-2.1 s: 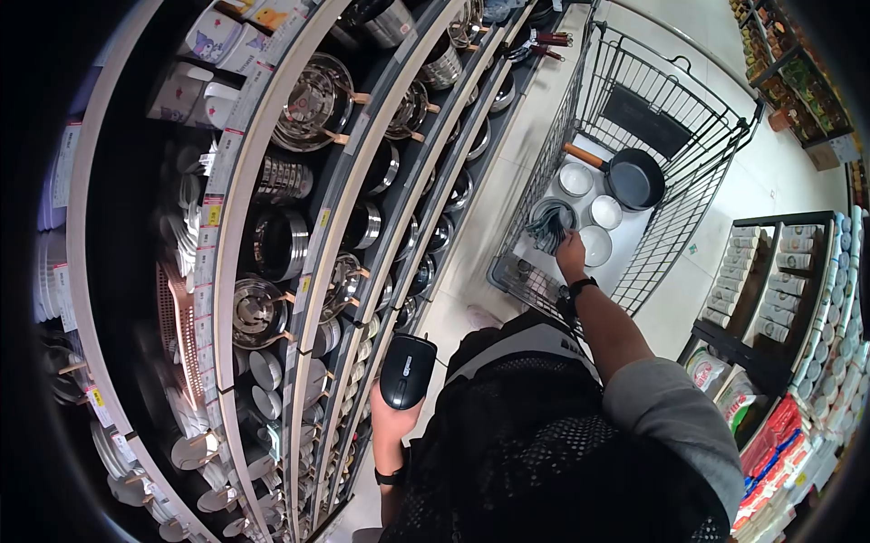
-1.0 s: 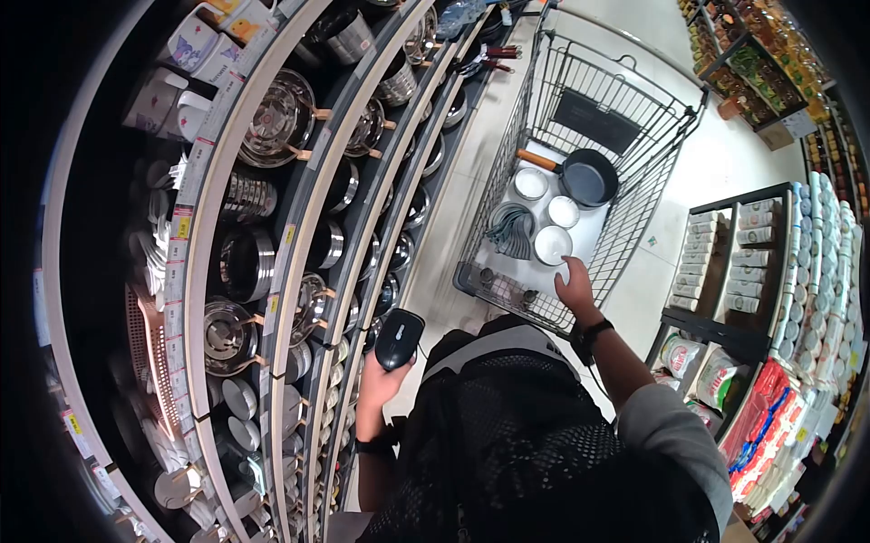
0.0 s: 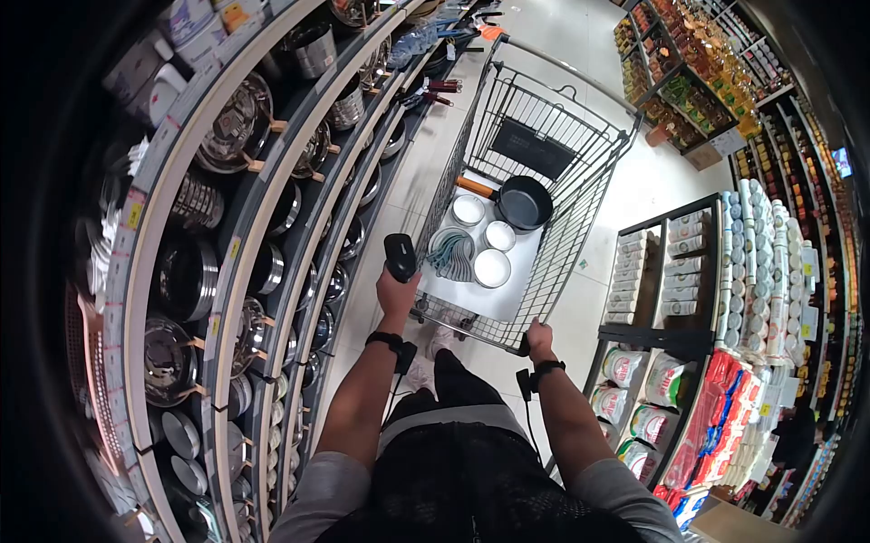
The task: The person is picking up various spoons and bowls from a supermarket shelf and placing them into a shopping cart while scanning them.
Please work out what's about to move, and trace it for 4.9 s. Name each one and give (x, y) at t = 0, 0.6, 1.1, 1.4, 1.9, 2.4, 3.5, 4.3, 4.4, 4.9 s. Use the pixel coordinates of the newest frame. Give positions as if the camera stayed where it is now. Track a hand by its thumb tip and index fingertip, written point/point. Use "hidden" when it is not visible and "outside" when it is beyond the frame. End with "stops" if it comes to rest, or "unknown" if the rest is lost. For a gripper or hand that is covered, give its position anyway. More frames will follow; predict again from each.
black handheld barcode scanner: (400, 257) (406, 232) (424, 221) (413, 215) (401, 273) (386, 340) (374, 415) (353, 468) (353, 465) (330, 487)
wire shopping cart: (517, 206) (520, 186) (534, 176) (525, 173) (504, 223) (490, 272) (476, 350) (439, 410) (440, 413) (411, 431)
left hand: (421, 270)/(403, 259) (431, 243)/(413, 238) (434, 229)/(415, 224) (436, 222)/(418, 217) (420, 282)/(401, 275) (403, 351)/(386, 342) (388, 428)/(372, 421) (365, 482)/(352, 474) (363, 480)/(350, 472) (345, 493)/(331, 488)
right hand: (535, 315)/(532, 324) (544, 309)/(540, 316) (556, 288)/(552, 293) (552, 286)/(549, 292) (543, 335)/(541, 339) (531, 384)/(532, 388) (510, 449)/(511, 448) (469, 498)/(477, 497) (465, 502)/(472, 500) (450, 516)/(454, 515)

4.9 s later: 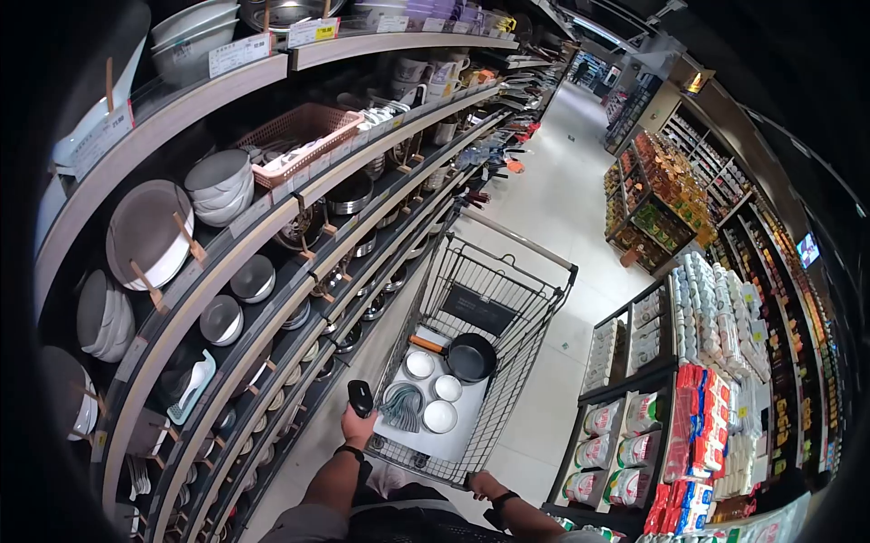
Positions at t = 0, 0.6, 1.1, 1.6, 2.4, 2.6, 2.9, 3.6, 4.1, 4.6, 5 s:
black handheld barcode scanner: (360, 398) (291, 509) (282, 534) outside (223, 489) (212, 465) (215, 436) (272, 397) (286, 450) (308, 469) (309, 492)
wire shopping cart: (462, 356) (459, 385) (458, 359) stops
white ceramic soup spoon: hidden hidden hidden hidden (212, 400) (224, 414) (249, 420) (345, 385) (457, 391) (477, 353) (470, 354)
left hand: (374, 409)/(359, 401) (297, 521)/(291, 516) (293, 539)/(290, 538) outside (234, 495)/(231, 490) (223, 478)/(221, 475) (226, 456)/(225, 452) (283, 419)/(282, 415) (288, 474)/(279, 468) (319, 480)/(312, 482) (318, 503)/(312, 505)
right hand: (469, 479)/(471, 484) (437, 500)/(454, 509) (198, 444)/(199, 441) (197, 431)/(188, 421) (211, 400)/(209, 390) (225, 416)/(223, 407) (250, 422)/(247, 412) (352, 384)/(351, 378) (457, 380)/(458, 378) (472, 349)/(479, 350) (467, 356)/(473, 354)

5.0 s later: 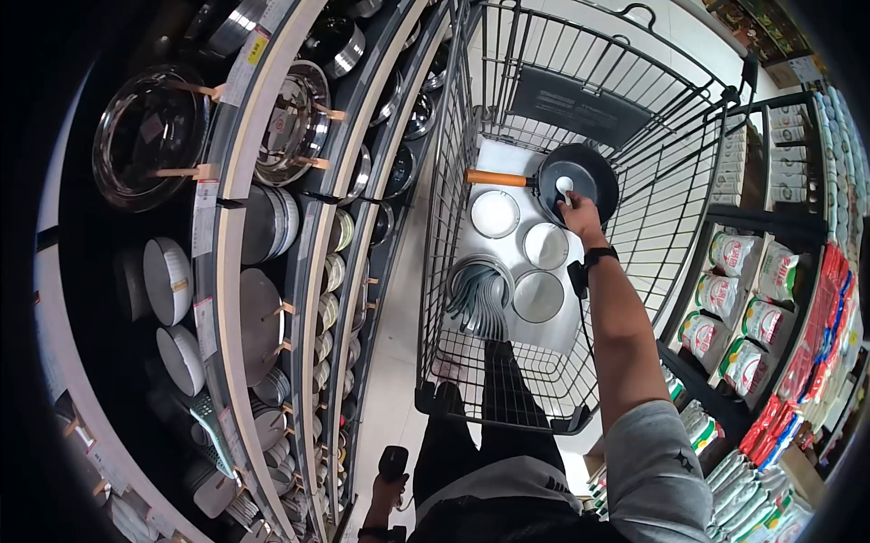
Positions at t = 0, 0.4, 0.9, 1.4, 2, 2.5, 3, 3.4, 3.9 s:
black handheld barcode scanner: (393, 463) (394, 471) (392, 461) (387, 469) (390, 491) (392, 488) (345, 477) (270, 530) outside
white ceramic soup spoon: hidden hidden hidden hidden hidden hidden (229, 520) outside outside
left hand: (405, 474)/(401, 476) (410, 480)/(407, 481) (406, 470)/(406, 466) (399, 481)/(397, 475) (401, 494)/(404, 494) (399, 489)/(402, 490) (356, 483)/(356, 480) (288, 540)/(286, 536) outside
right hand: (561, 198)/(570, 190) (559, 201)/(557, 191) (549, 239)/(553, 219) (405, 466)/(398, 463) (259, 483)/(240, 467) (245, 489)/(240, 480) (230, 520)/(225, 519) outside outside

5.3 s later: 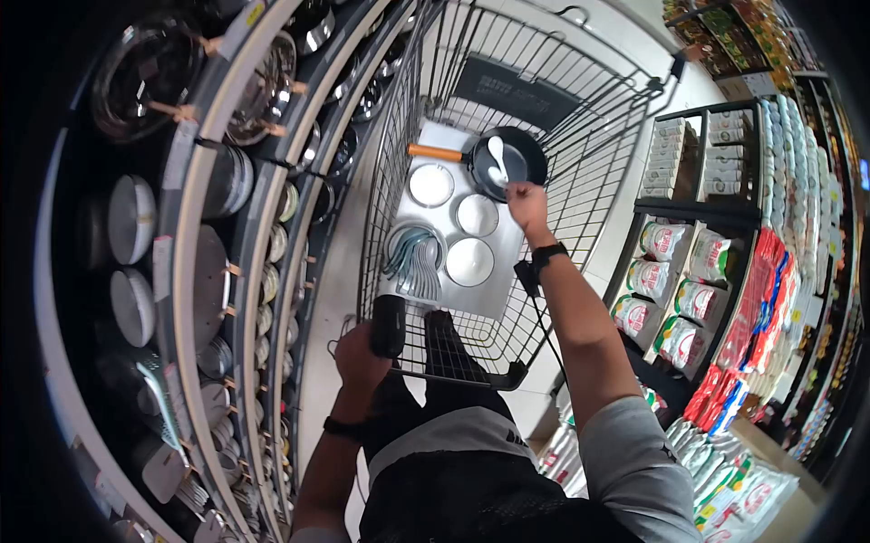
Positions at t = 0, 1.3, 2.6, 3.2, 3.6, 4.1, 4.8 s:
black handheld barcode scanner: (387, 326) (391, 337) (329, 456) (330, 481) (329, 487) (316, 478) (308, 477)
white ceramic soup spoon: (514, 191) (509, 157) (495, 171) stops
left hand: (387, 335)/(380, 326) (396, 337)/(383, 326) (338, 469)/(327, 455) (341, 489)/(336, 479) (340, 494)/(336, 487) (329, 487)/(323, 477) (321, 485)/(311, 475)
right hand: (512, 183)/(509, 182) (490, 170)/(505, 170) (394, 403)/(386, 398) (212, 473)/(206, 467) (216, 445)/(201, 434) (208, 454)/(195, 442) (197, 492)/(190, 491)

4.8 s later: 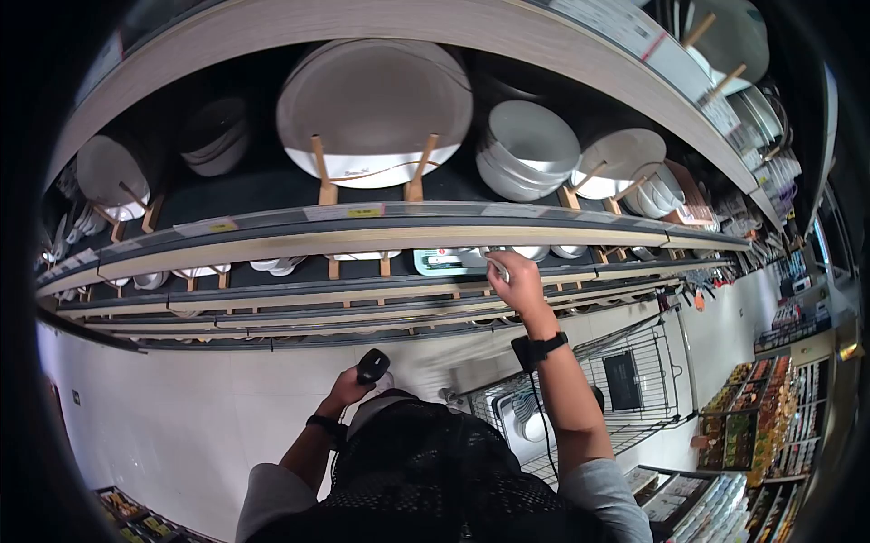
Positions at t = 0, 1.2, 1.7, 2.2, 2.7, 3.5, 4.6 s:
black handheld barcode scanner: (372, 367) (602, 329) (576, 353) (557, 379) (547, 384) (546, 384) (462, 371)
white ceramic soup spoon: (487, 261) (654, 363) (644, 390) (632, 380) (618, 377) (619, 378) (613, 373)
left hand: (375, 383)/(372, 369) (595, 353)/(593, 349) (571, 369)/(566, 362) (556, 388)/(554, 381) (548, 391)/(545, 387) (546, 392)/(545, 387) (446, 379)/(446, 370)
right hand: (492, 262)/(490, 252) (629, 364)/(634, 355) (626, 394)/(623, 386) (617, 388)/(620, 383) (605, 383)/(608, 380) (597, 385)/(608, 379) (538, 378)/(542, 369)

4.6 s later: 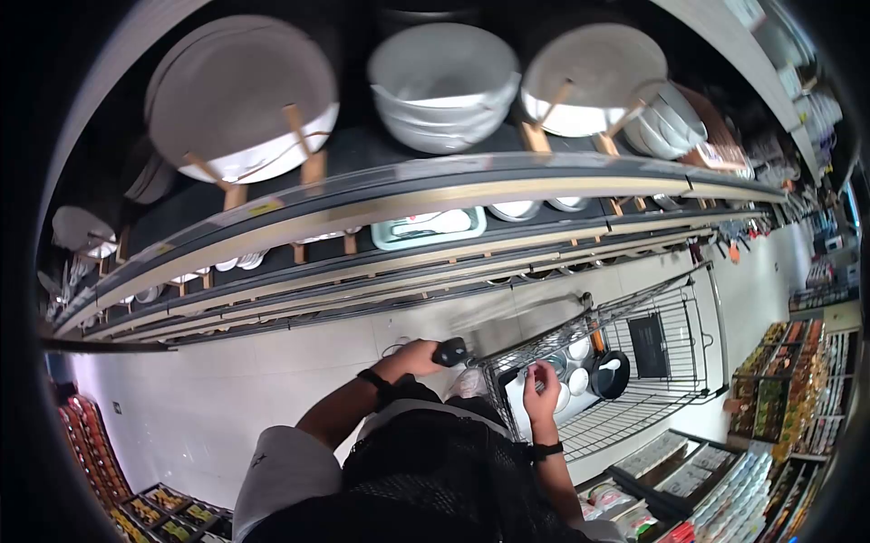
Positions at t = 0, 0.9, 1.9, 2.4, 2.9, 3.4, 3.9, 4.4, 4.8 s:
black handheld barcode scanner: (450, 352) (342, 328) (424, 289) (420, 273) (451, 285) (445, 297) (392, 312) (395, 282) (429, 264)
wire shopping cart: (605, 367) (605, 367) (608, 362) (598, 380) (596, 386) (624, 359) stops
left hand: (432, 361)/(433, 350) (342, 347)/(342, 340) (415, 306)/(412, 300) (418, 291)/(410, 287) (450, 302)/(447, 290) (441, 318)/(442, 300) (394, 331)/(388, 321) (395, 298)/(391, 291) (420, 278)/(414, 272)
right hand: (530, 362)/(534, 352) (434, 227)/(442, 226) (507, 404)/(519, 414) (572, 364)/(562, 370) (548, 381)/(539, 382) (568, 295)/(567, 300) (448, 193)/(439, 167) (444, 159)/(441, 147) (476, 184)/(473, 173)

